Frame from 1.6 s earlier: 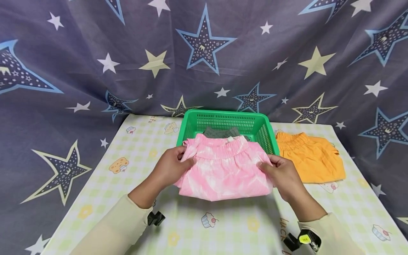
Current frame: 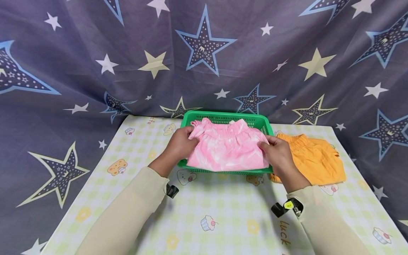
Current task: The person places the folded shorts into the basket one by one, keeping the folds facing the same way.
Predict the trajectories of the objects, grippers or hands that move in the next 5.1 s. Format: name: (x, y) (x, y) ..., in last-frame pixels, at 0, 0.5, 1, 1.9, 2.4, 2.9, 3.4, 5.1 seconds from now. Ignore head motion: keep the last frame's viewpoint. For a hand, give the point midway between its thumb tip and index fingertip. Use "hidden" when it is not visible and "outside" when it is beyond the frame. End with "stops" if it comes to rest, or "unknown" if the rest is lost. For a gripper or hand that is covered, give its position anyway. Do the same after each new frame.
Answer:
orange folded shorts: (310, 160) (310, 160) (310, 160) (310, 160) (310, 160) (310, 160) (305, 161) (297, 206)
left hand: (194, 136) (193, 128) (194, 130) (203, 136) (200, 142) (204, 151) (221, 179) (219, 191)
right hand: (254, 139) (253, 135) (253, 137) (250, 135) (299, 146) (310, 166) (310, 171) (318, 190)

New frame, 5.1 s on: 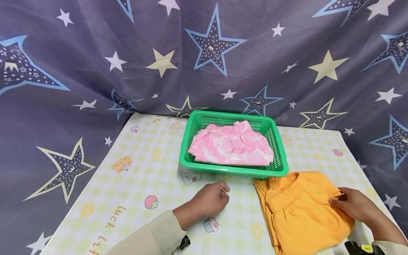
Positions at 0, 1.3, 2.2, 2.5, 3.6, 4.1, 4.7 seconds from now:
orange folded shorts: (304, 212) (247, 217) (231, 214) (231, 214) (231, 217) (234, 217) (235, 208)
left hand: (223, 193) (205, 203) (194, 197) (193, 197) (190, 197) (189, 195) (188, 182)
right hand: (323, 196) (267, 209) (255, 201) (254, 203) (258, 205) (264, 206) (270, 192)

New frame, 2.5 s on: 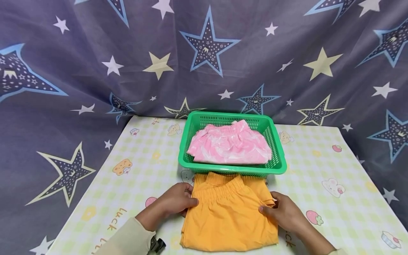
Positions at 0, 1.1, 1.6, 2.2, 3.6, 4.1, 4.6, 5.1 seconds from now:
orange folded shorts: (230, 212) (230, 216) (233, 216) (234, 206) (230, 154) (228, 141) (230, 136) (230, 139)
left hand: (193, 197) (190, 197) (189, 195) (187, 182) (190, 141) (192, 129) (195, 123) (196, 125)
right hand: (253, 201) (258, 203) (263, 204) (268, 190) (260, 145) (258, 134) stops

